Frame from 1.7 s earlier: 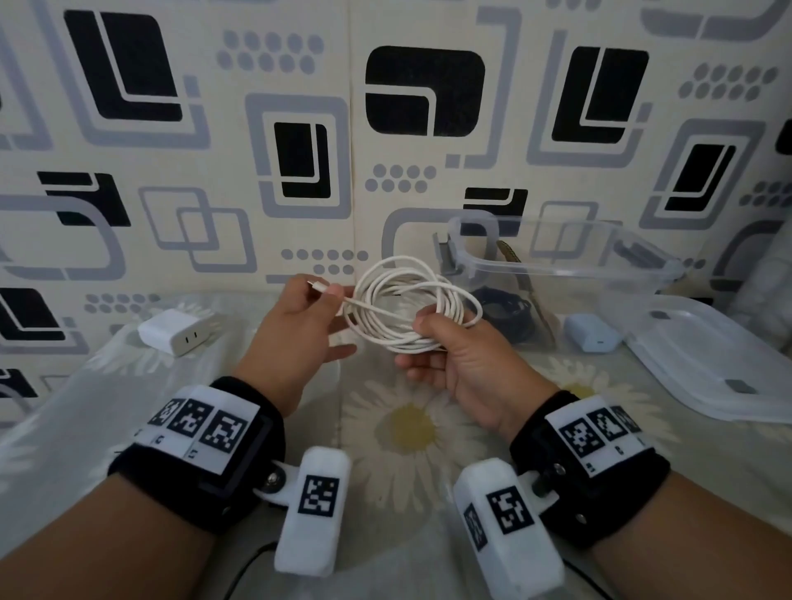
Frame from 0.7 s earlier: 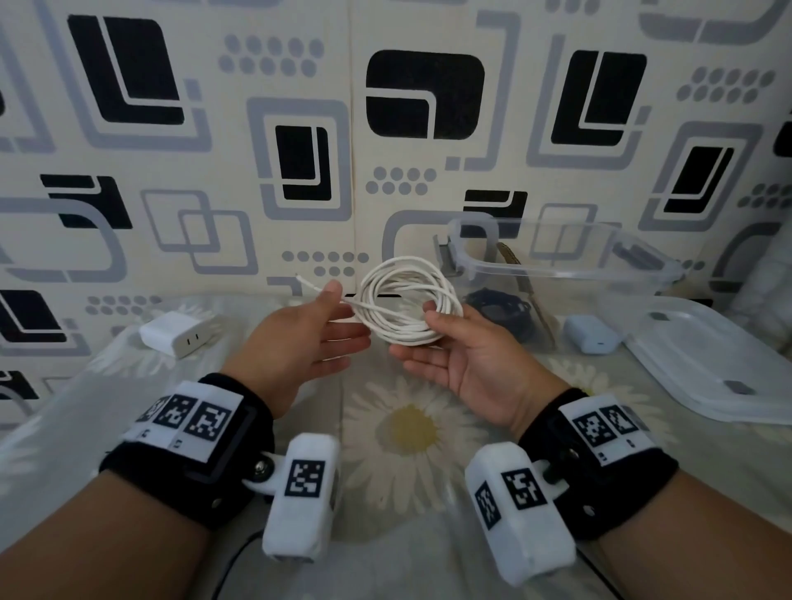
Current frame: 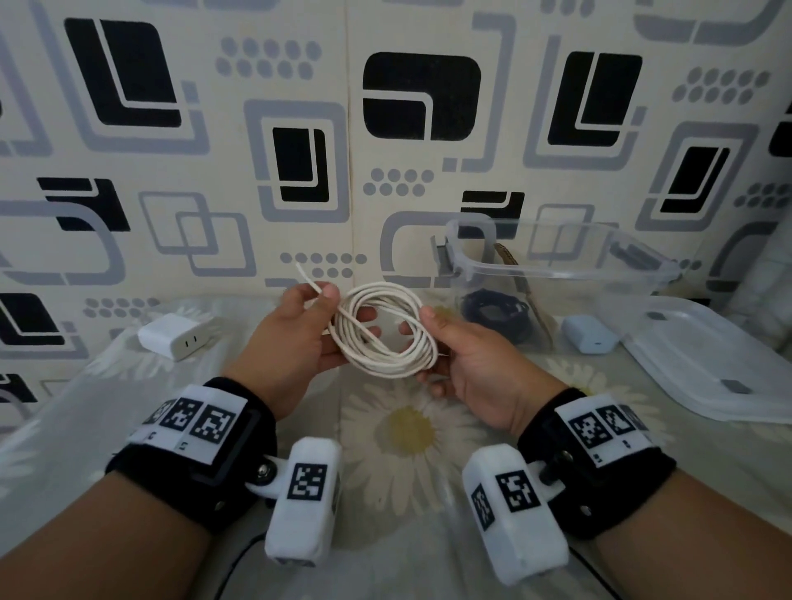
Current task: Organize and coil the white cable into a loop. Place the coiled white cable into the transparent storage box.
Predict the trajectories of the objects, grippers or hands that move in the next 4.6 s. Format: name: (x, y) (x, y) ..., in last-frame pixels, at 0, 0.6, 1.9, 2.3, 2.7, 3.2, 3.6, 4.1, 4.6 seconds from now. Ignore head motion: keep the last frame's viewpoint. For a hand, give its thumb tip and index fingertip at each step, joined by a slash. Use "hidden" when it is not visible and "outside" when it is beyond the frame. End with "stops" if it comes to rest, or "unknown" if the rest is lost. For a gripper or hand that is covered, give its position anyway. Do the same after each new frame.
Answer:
white cable: (384, 329) (378, 326) (487, 181) (495, 204) (502, 225) (529, 223) (543, 232) (537, 255) (519, 291)
left hand: (334, 285)/(342, 289) (362, 302)/(367, 290) (381, 228)/(398, 249) (462, 179)/(459, 201) (478, 186)/(482, 205) (520, 238)/(513, 232) (533, 255)/(518, 232) (506, 285)/(492, 279) (494, 314)/(492, 303)
right hand: (418, 308)/(395, 329) (417, 317)/(393, 330) (488, 162)/(477, 169) (497, 198)/(488, 208) (507, 221)/(496, 225) (507, 224)/(509, 224) (528, 212)/(532, 238) (545, 242)/(543, 254) (555, 244)/(555, 258)

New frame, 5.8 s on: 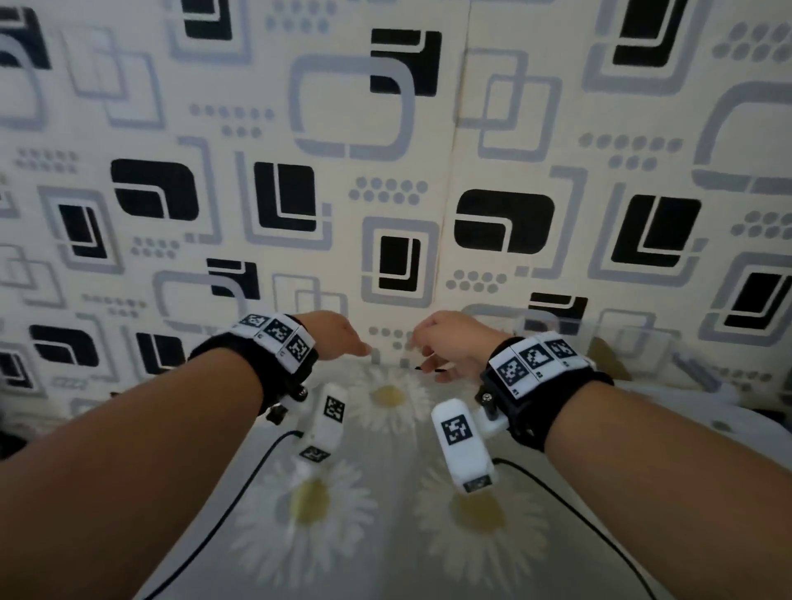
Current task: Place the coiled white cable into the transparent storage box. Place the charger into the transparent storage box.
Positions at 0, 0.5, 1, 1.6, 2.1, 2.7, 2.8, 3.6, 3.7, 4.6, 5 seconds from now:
white charger: hidden (299, 387) (340, 371) (444, 351) (567, 313) (660, 336) (653, 341) (640, 375) (643, 378) hidden hidden
left hand: (369, 345)/(352, 340) (303, 408)/(290, 370) (346, 392)/(348, 343) (451, 372)/(452, 306) (532, 336)/(518, 299) (621, 359)/(625, 350) (628, 360)/(630, 351) (641, 393)/(643, 378) (645, 394)/(645, 380) (629, 361)/(626, 358) (657, 354)/(659, 340)
right hand: (412, 339)/(410, 344) (360, 386)/(364, 390) (371, 370)/(376, 377) (438, 331)/(444, 335) (562, 300)/(576, 289) (647, 326)/(648, 305) (642, 335)/(644, 318) (643, 379)/(637, 362) (644, 379)/(641, 366) (655, 348)/(663, 348) (713, 333)/(715, 336)

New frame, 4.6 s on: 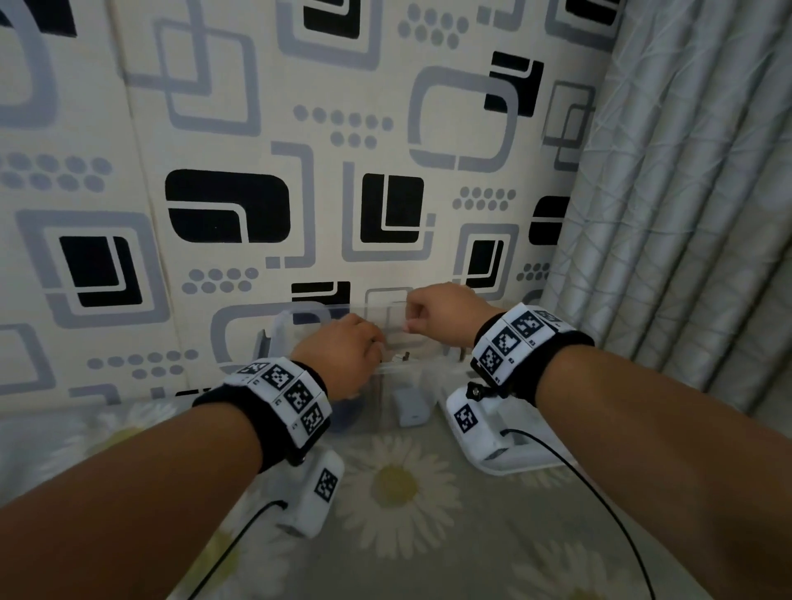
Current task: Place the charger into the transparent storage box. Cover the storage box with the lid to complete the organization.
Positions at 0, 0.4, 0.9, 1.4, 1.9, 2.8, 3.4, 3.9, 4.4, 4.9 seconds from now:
white box lid: (514, 433) (514, 433) (514, 433) (519, 414) (516, 387) (442, 277) (371, 274) (366, 320) (366, 330) (366, 334)
left hand: (378, 340)/(382, 335) (396, 329)/(401, 314) (523, 446)/(519, 429) (540, 476)/(520, 422) (546, 466)/(522, 378) (379, 249)/(363, 230) (286, 265)/(283, 247) (293, 314)/(275, 329) (292, 318)/(277, 322) (294, 327)/(273, 341)
right hand: (404, 321)/(412, 320) (440, 300)/(444, 301) (532, 358)/(523, 359) (531, 404)/(539, 402) (557, 390)/(547, 383) (508, 287)/(519, 293) (452, 277)/(458, 262) (437, 309)/(446, 304) (442, 324)/(444, 329) (440, 322)/(443, 319)

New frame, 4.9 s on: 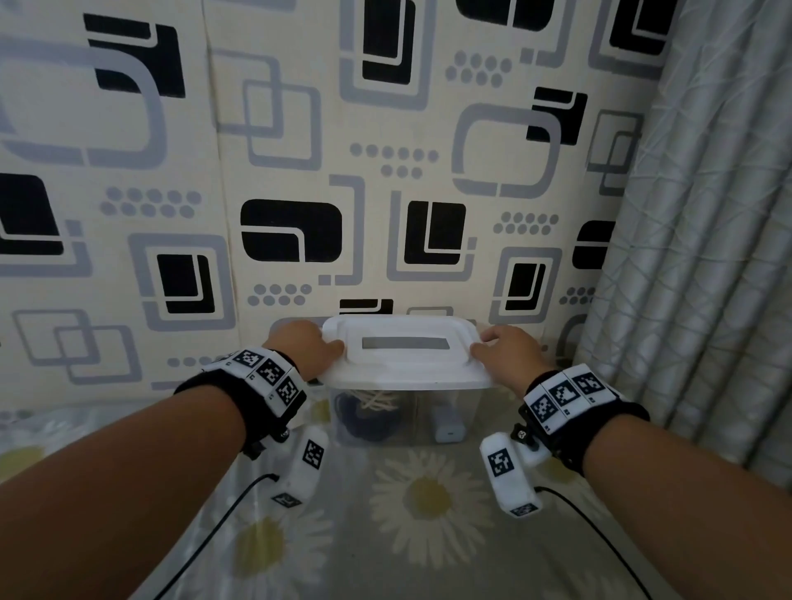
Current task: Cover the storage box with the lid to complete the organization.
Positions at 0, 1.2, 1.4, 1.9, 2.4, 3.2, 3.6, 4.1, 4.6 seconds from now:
transparent storage box: (406, 411) (406, 411) (406, 411) (406, 411) (406, 411) (406, 411) (406, 411) (405, 431) (403, 437)
left hand: (339, 339)/(320, 351) (327, 347)/(321, 339) (342, 346)/(325, 340) (332, 346)/(323, 308) (386, 343)/(378, 322) (464, 370)/(461, 350) (469, 364)/(459, 349) (324, 337)/(293, 329) (349, 378)/(363, 402)
right hand: (476, 342)/(480, 339) (473, 352)/(470, 349) (474, 352)/(473, 348) (472, 354)/(472, 347) (474, 353)/(495, 346) (473, 367)/(470, 363) (471, 360)/(467, 358) (484, 357)/(464, 380) (459, 370)/(446, 384)

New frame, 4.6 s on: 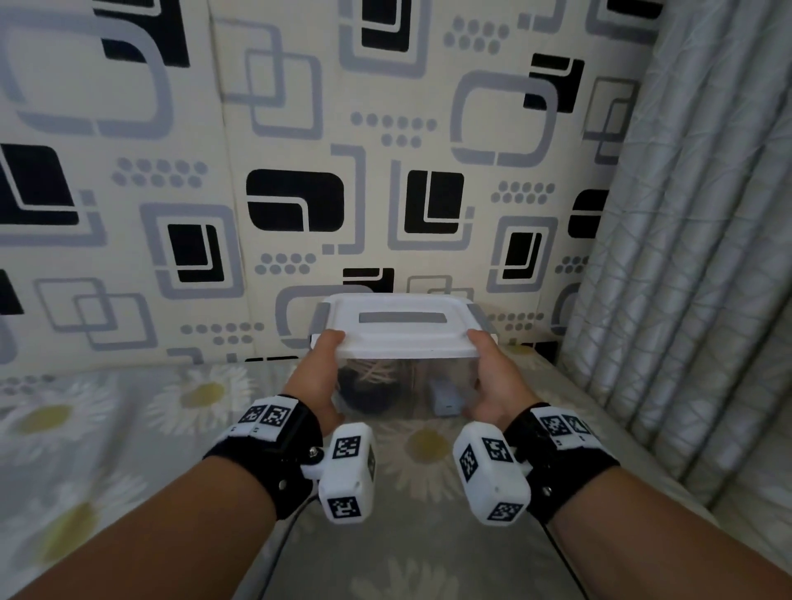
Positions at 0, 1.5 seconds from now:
white cable: (374, 371) (143, 380)
white box lid: (402, 323) (172, 323)
transparent storage box: (405, 384) (208, 386)
left hand: (353, 336)/(367, 359) (99, 340)/(122, 366)
right hand: (457, 329)/(444, 344) (262, 324)/(243, 338)

